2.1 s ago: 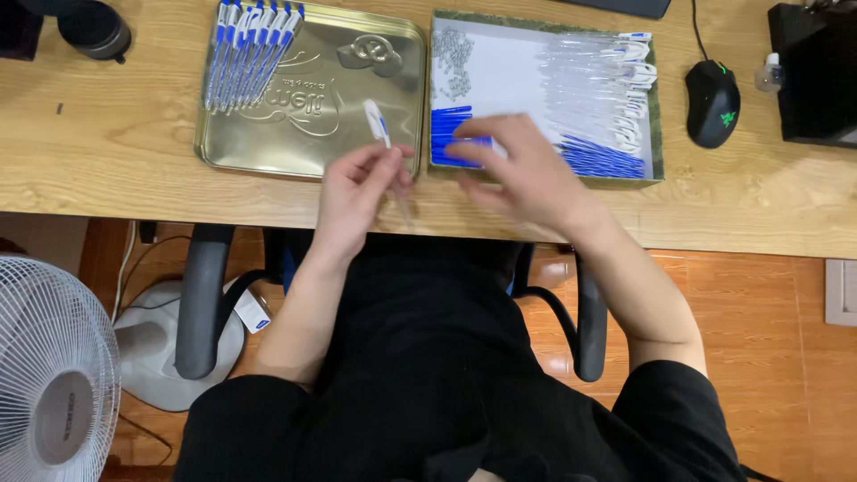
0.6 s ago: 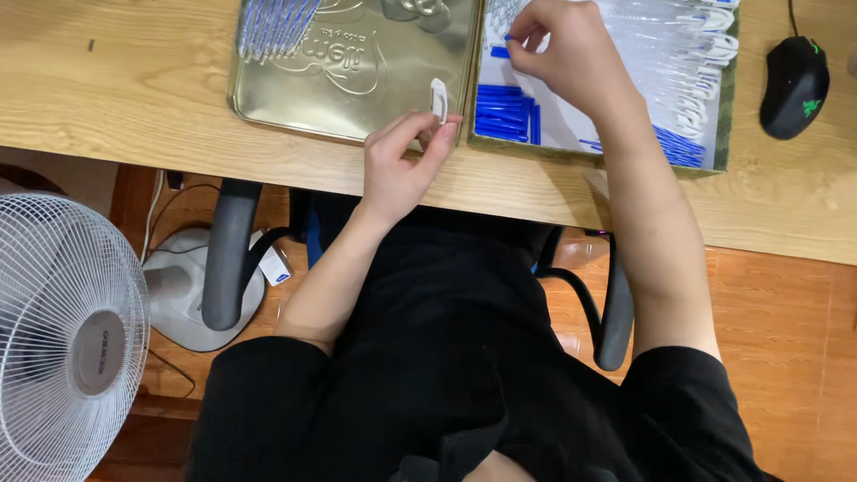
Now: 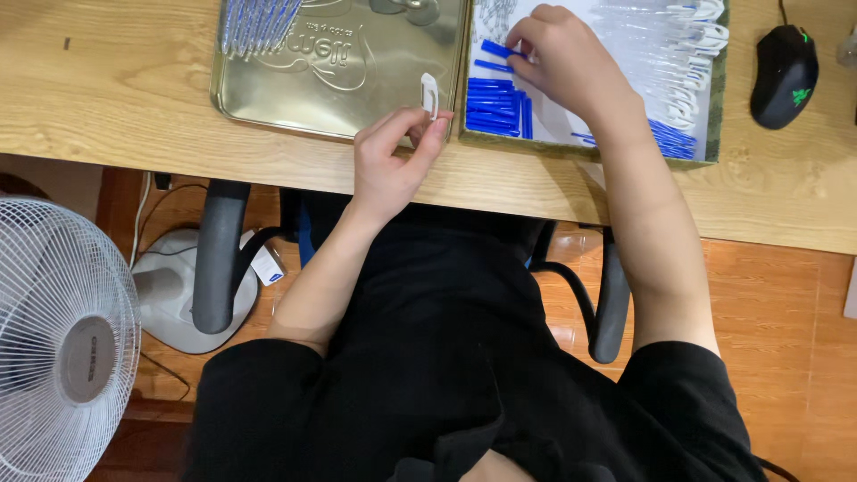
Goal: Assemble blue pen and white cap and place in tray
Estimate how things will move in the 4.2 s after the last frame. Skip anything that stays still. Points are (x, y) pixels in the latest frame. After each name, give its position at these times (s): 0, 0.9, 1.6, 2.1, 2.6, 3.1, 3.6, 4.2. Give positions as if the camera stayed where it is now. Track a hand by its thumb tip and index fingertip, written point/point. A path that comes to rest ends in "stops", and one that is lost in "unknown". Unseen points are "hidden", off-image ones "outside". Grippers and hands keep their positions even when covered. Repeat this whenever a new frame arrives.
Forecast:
clear pen barrel with white clip: (430, 112) (432, 111) (454, 144) (466, 137) (467, 132) (458, 141) (458, 145) (477, 157)
thin blue ink refill: hidden hidden hidden hidden hidden (573, 138) (708, 79) (645, 107)
left hand: (442, 123)/(437, 128) (445, 123)/(443, 127) (471, 162)/(458, 143) (463, 144)/(462, 143) (469, 141)/(470, 131) (474, 142)/(472, 117) (475, 149)/(473, 121) (494, 166)/(495, 137)
right hand: (514, 60)/(512, 49) (507, 29)/(504, 22) (481, 111)/(487, 100) (640, 121)/(635, 126) (676, 135)/(660, 147) (590, 136)/(582, 132) (670, 98)/(673, 90) (629, 111)/(631, 110)

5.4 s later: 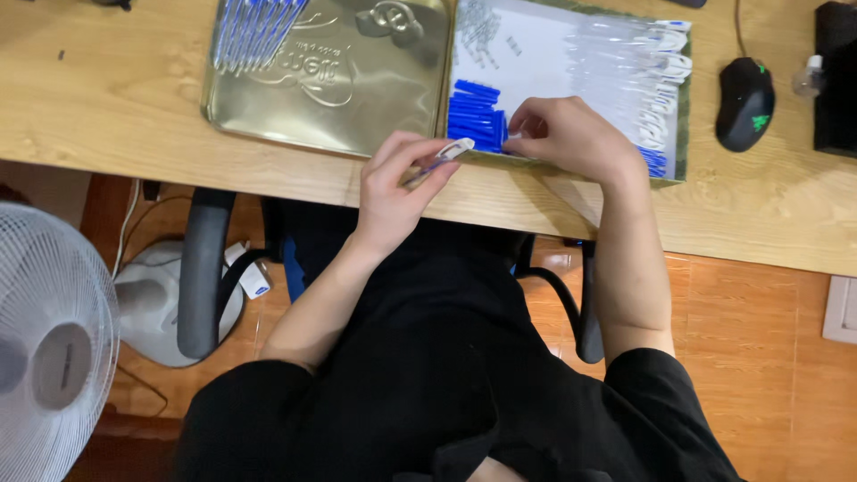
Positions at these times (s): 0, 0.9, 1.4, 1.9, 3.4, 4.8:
clear pen barrel with white clip: (434, 162) (434, 150) (431, 162) (427, 159) (479, 171) (486, 178)
short blue pen plunger: (506, 131) (534, 103) (488, 158) (485, 155) (494, 168) (506, 168)
left hand: (459, 163)/(452, 143) (447, 151)/(442, 130) (448, 156)/(450, 140) (444, 150)/(450, 142) (468, 173)/(466, 156) (470, 179)/(475, 160)
right hand: (512, 147)/(511, 134) (543, 122)/(536, 107) (508, 156)/(496, 151) (498, 157)/(488, 155) (546, 171)/(532, 155) (558, 178)/(540, 158)

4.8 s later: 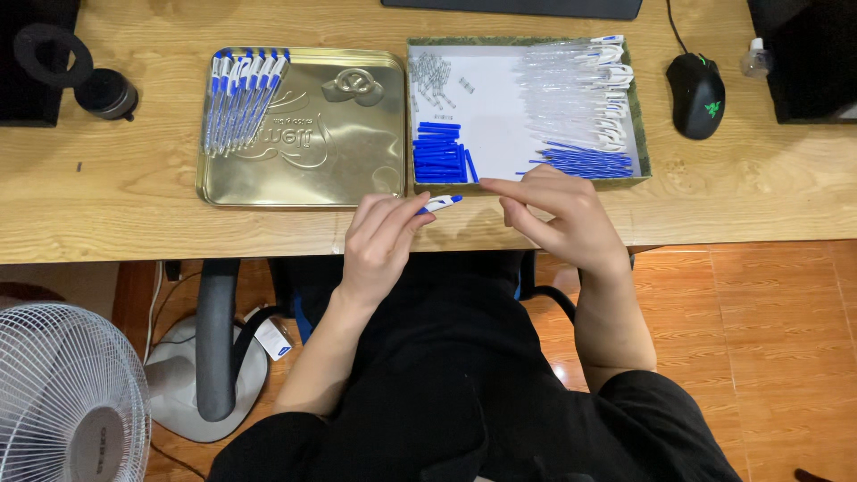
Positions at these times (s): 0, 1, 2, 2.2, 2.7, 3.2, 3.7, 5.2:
clear pen barrel with white clip: (418, 212) (404, 225) (311, 118) (283, 69) (270, 96) stops
clear pen barrel with white clip: hidden hidden hidden hidden (580, 39) (572, 40) (489, 92) (386, 144)
short blue pen plunger: (455, 198) (437, 217) (317, 89) (288, 51) (292, 46) (292, 46) (292, 46) hidden
left hand: (430, 213)/(429, 196) (429, 222)/(423, 203) (326, 115)/(313, 137) (304, 76)/(282, 89) (345, 87)/(326, 105) (389, 156)/(380, 182) (412, 159)/(408, 138) (384, 162)/(386, 155)
right hand: (504, 198)/(482, 183) (474, 226)/(455, 209) (493, 213)/(472, 191) (489, 213)/(470, 191) (563, 89)/(565, 88) (624, 44)/(608, 32) (522, 94)/(511, 82) (473, 70)/(453, 68)

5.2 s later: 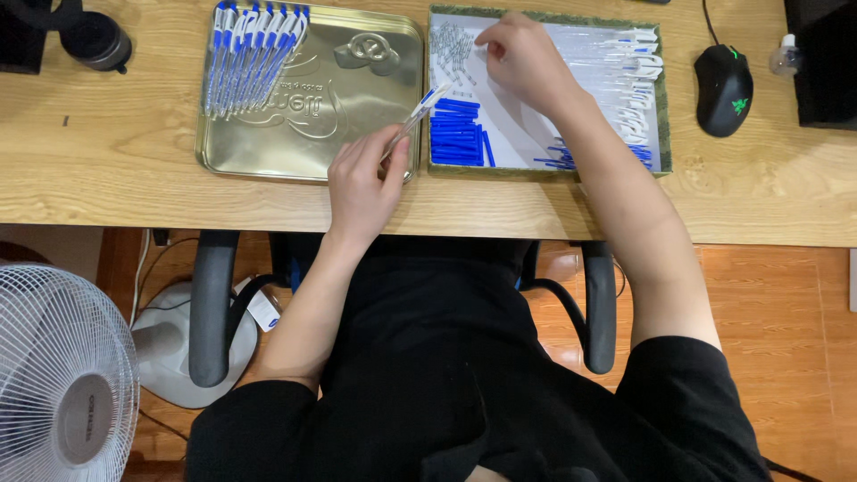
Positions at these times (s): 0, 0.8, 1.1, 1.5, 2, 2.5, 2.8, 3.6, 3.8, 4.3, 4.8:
clear pen barrel with white clip: (408, 125) (400, 115) (401, 123) (404, 126) (418, 136) (431, 159) (436, 161) (435, 161) (433, 151) (433, 154) (440, 162)
small metal spring: (478, 47) (476, 47) (470, 45) (491, 33) (455, 98) (474, 129) (476, 135) hidden hidden hidden hidden
left hand: (402, 142)/(405, 135) (396, 143)/(395, 126) (397, 143)/(398, 129) (399, 146)/(400, 131) (406, 155)/(408, 140) (419, 170)/(425, 154) (424, 170)/(428, 157) (429, 174)/(430, 159) (431, 170)/(429, 154) (429, 172)/(431, 158) (435, 181)/(435, 163)
right hand: (498, 49)/(477, 45) (477, 48)/(477, 45) (479, 54)/(471, 47) (509, 41)/(495, 32) (459, 101)/(455, 95) (481, 131)/(481, 127) (480, 130)/(484, 121) (516, 141)/(505, 128) (580, 138)/(570, 142) (592, 153)/(603, 155) (612, 62)/(640, 32)

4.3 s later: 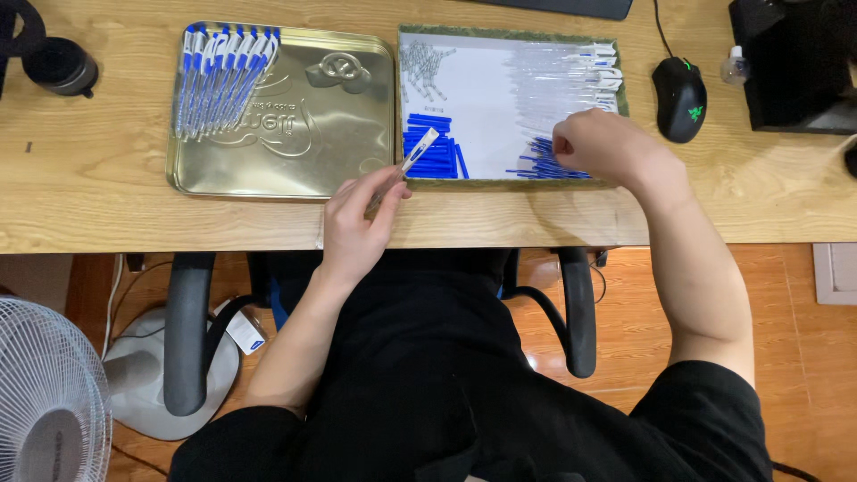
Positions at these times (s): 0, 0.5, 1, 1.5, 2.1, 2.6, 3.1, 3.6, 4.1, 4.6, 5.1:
clear pen barrel with white clip: (403, 167) (410, 175) (415, 178) (434, 189) (408, 179) (408, 181) (414, 190) stops
thin blue ink refill: hidden (557, 107) (486, 153) (438, 189) (403, 184) (403, 187) (408, 194) (413, 190) stops
short blue pen plunger: (461, 161) (461, 161) (461, 161) (461, 161) (457, 165) (491, 124) (496, 137) (479, 166) (471, 167) (473, 175) (479, 155)
left hand: (401, 185)/(402, 171) (408, 193)/(407, 176) (406, 193)/(411, 174) (427, 199)/(430, 183) (407, 194)/(407, 181) (409, 196)/(407, 180) (414, 201)/(416, 188) (410, 198)/(416, 181) (411, 198)/(415, 182) (416, 203)/(424, 183) (411, 202)/(417, 185)
right hand: (560, 161)/(570, 163) (566, 75)/(588, 47) (485, 158)/(470, 155) (490, 184)/(473, 174) (461, 170)/(456, 157) (500, 140)/(485, 122) (500, 136)/(485, 119) (483, 164)/(474, 161) (478, 164)/(476, 165) (485, 171)/(473, 173) (484, 154)/(490, 137)

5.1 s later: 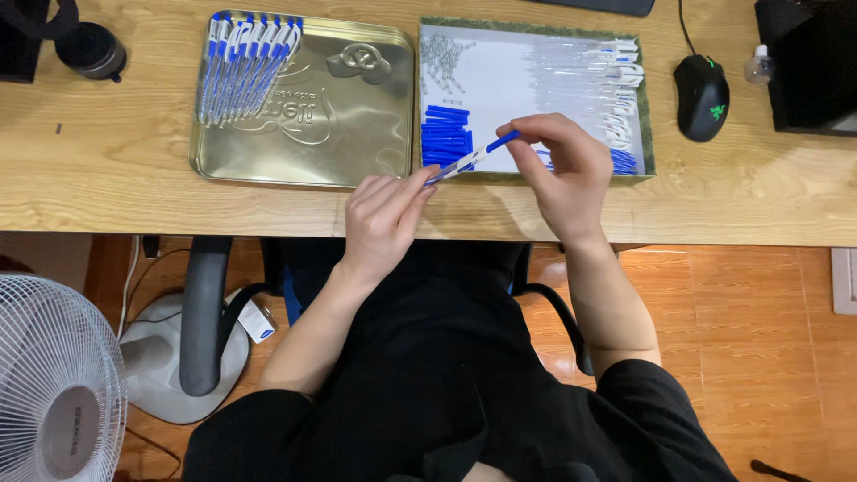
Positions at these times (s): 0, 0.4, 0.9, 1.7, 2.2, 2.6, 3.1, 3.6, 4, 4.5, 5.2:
clear pen barrel with white clip: (438, 175) (447, 179) (468, 181) (461, 162) (458, 166) (473, 168) (465, 163) (442, 139) (292, 74) (291, 61) (295, 60)
thin blue ink refill: (435, 178) (442, 181) (461, 182) (455, 165) (451, 168) (466, 170) (459, 166) (437, 143) (290, 79) (288, 65) (293, 62)
short blue pen plunger: (502, 141) (491, 148) (521, 166) (513, 136) (506, 145) (520, 148) (510, 140) (481, 112) (307, 37) (317, 21) (321, 22)
left hand: (430, 188)/(437, 171) (438, 194)/(442, 173) (442, 195)/(443, 185) (427, 188)/(429, 171) (429, 186)/(431, 168) (437, 188)/(437, 172) (434, 186)/(434, 169) (412, 170)/(409, 153) (290, 92)/(274, 91) (299, 76)/(254, 81) (320, 87)/(300, 94)
right hand: (506, 141)/(513, 123) (481, 174)/(488, 129) (470, 189)/(470, 173) (502, 159)/(511, 107) (492, 165)/(498, 124) (481, 166)/(510, 114) (499, 158)/(500, 115) (499, 153)/(550, 88) (494, 153)/(492, 120) (609, 84)/(603, 71) (628, 67)/(621, 71)

